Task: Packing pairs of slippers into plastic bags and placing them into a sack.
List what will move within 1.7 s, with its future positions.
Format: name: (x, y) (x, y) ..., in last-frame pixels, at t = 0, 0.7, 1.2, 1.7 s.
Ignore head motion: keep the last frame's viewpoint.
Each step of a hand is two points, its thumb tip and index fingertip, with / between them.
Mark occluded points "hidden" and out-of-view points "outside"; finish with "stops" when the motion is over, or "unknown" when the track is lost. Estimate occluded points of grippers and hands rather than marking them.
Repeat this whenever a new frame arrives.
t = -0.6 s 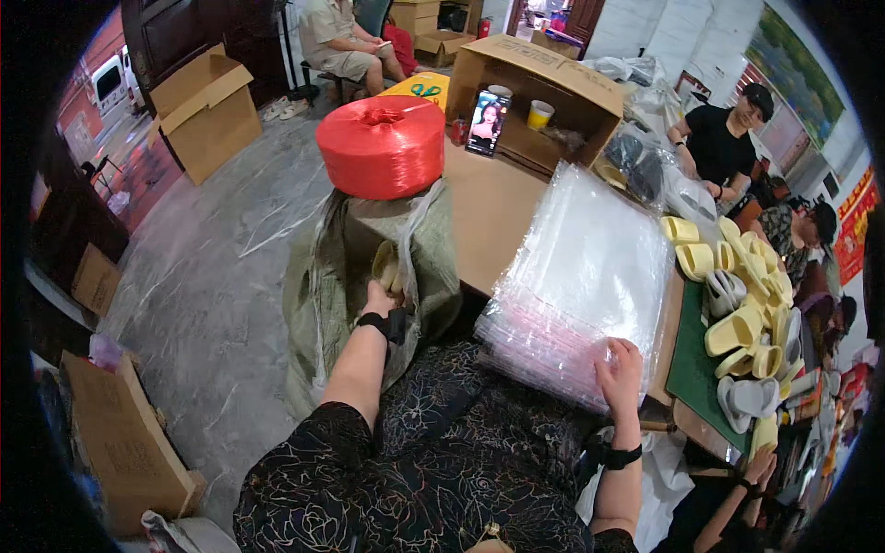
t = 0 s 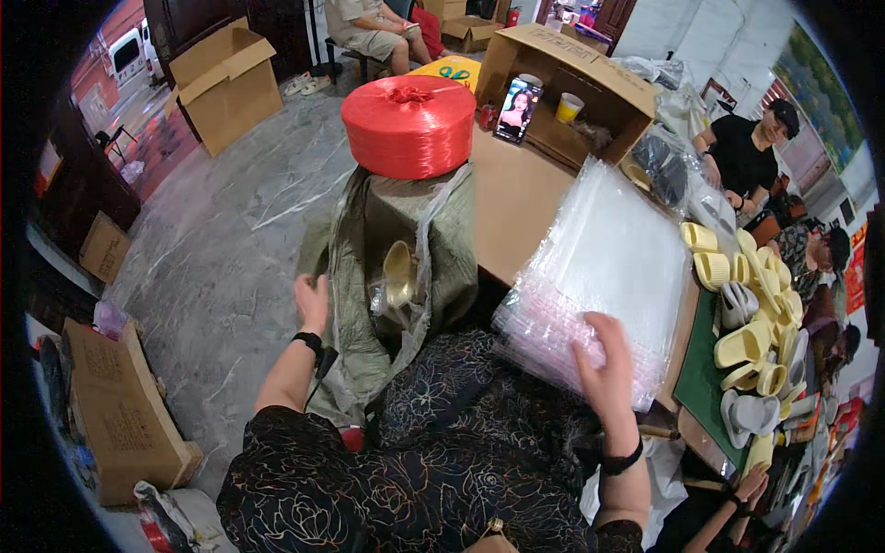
green woven sack: (387, 288) (376, 286) (389, 265) (381, 281)
left hand: (334, 282)/(316, 276) (369, 310)/(348, 311) (264, 224)/(276, 222) (243, 252)/(260, 254)
right hand: (573, 348)/(585, 320) (461, 307)/(458, 305) (483, 288)/(473, 282) (482, 282)/(463, 286)

